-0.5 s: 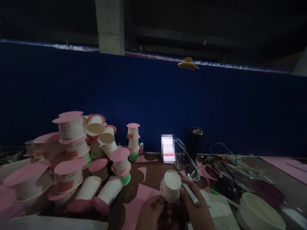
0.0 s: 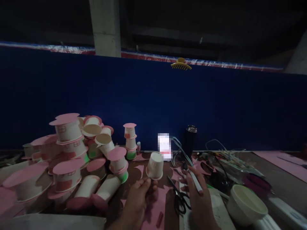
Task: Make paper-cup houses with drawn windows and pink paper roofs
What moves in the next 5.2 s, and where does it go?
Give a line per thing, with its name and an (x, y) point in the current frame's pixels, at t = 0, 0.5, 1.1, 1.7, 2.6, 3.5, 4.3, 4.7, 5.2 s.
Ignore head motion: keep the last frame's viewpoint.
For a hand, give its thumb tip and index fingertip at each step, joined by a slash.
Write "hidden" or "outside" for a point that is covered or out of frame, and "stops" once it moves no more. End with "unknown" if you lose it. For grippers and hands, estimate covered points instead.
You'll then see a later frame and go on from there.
white paper cup with drawn windows: (155, 166) (149, 165) (145, 167) stops
white marker with pink end: (195, 181) (199, 181) (194, 183) (180, 185) (175, 190) hidden (166, 209) (169, 205) (169, 205)
pink marker cap: (160, 220) (160, 220) hidden hidden hidden (136, 171) hidden hidden hidden
left hand: (154, 179)/(153, 180) (146, 170)/(149, 175) (157, 209)/(158, 207) (156, 197)/(157, 196) (159, 198)/(162, 200) (134, 176)/(136, 166) (147, 198)/(150, 199) (141, 229)/outside (127, 225)/(135, 228)
right hand: (188, 173)/(188, 167) (191, 172)/(191, 167) (186, 174)/(184, 169) (173, 181)/(169, 186) (166, 188)/(165, 195) unknown

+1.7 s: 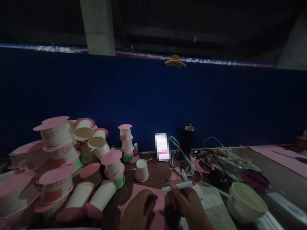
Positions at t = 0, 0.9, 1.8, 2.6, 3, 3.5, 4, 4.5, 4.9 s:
white marker with pink end: (178, 187) (173, 192) hidden (165, 212) (168, 208) stops
pink paper sheet with round cutouts: (153, 206) (153, 206) (153, 206) (149, 220) (151, 215) (149, 214) (151, 221) stops
left hand: (154, 201)/(155, 199) (157, 201)/(160, 203) (129, 181)/(130, 170) (144, 202)/(148, 203) outside outside (130, 193)/(132, 194) (140, 177)/(141, 166) (149, 169)/(140, 156)
right hand: (170, 183)/(167, 188) (164, 191)/(163, 198) unknown

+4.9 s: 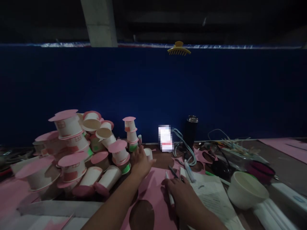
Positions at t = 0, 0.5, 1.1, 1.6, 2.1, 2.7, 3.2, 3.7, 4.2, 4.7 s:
white paper cup with drawn windows: (148, 155) (149, 156) (150, 177) (150, 181) (149, 181) (149, 183) stops
white marker with pink end: (170, 190) (170, 191) (170, 191) (170, 191) (170, 191) (170, 191) (173, 185) (165, 196) (158, 200) (159, 200)
left hand: (153, 157)/(144, 147) (149, 156)/(144, 148) (150, 179)/(150, 166) (149, 184)/(151, 169) (148, 186)/(152, 169) (148, 169)/(155, 167) (152, 176)/(153, 167) (152, 177)/(152, 166) (152, 177)/(152, 166) (154, 181)/(152, 166)
right hand: (175, 206)/(164, 187) (174, 206)/(163, 187) (174, 205)/(163, 186) (173, 204)/(163, 186) (175, 204)/(163, 185) (175, 204)/(162, 184) (170, 188)/(161, 172) (156, 194)/(155, 200) (151, 197)/(151, 203) (151, 197)/(152, 204)

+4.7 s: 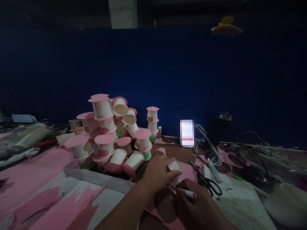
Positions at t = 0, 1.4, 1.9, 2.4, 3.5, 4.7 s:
white marker with pink end: (186, 192) (197, 176) (194, 172) (192, 168) (195, 182) (196, 183)
right hand: (178, 187)/(178, 194) (191, 174)/(194, 186) (189, 170)/(191, 182) (187, 169)/(187, 177) (191, 179)/(186, 176) (191, 180)/(185, 178)

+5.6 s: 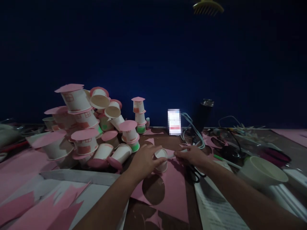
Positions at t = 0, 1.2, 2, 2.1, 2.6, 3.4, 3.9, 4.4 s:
white marker with pink end: (182, 152) hidden (179, 146) (191, 162) (155, 195) hidden hidden hidden
right hand: (174, 150)/(174, 152) (160, 138)/(158, 137) (176, 143)/(176, 144) (184, 159)/(184, 158) (161, 205)/(148, 189) (153, 183)/(150, 178) (150, 184)/(148, 181) (151, 183)/(148, 181)

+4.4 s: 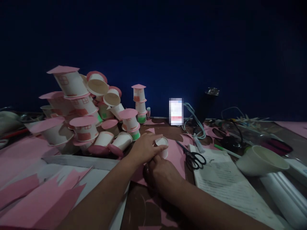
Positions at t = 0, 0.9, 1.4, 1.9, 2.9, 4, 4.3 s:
white paper cup with drawn windows: (162, 148) (161, 148) (161, 148) (161, 148) (148, 109) (162, 116) (162, 116)
white marker with pink end: hidden (161, 171) (165, 176) (191, 156) (192, 146) (193, 146) (190, 148)
left hand: (167, 146)/(163, 135) (167, 146)/(164, 136) (167, 146)/(164, 136) (168, 146)/(164, 135) (148, 115)/(137, 104) (150, 142)/(150, 146) (146, 145)/(149, 148)
right hand: (152, 169)/(149, 167) (168, 184)/(158, 179) (172, 187)/(161, 180) (187, 162)/(180, 148) (188, 149)/(187, 139) (190, 148)/(187, 139) (187, 149)/(183, 142)

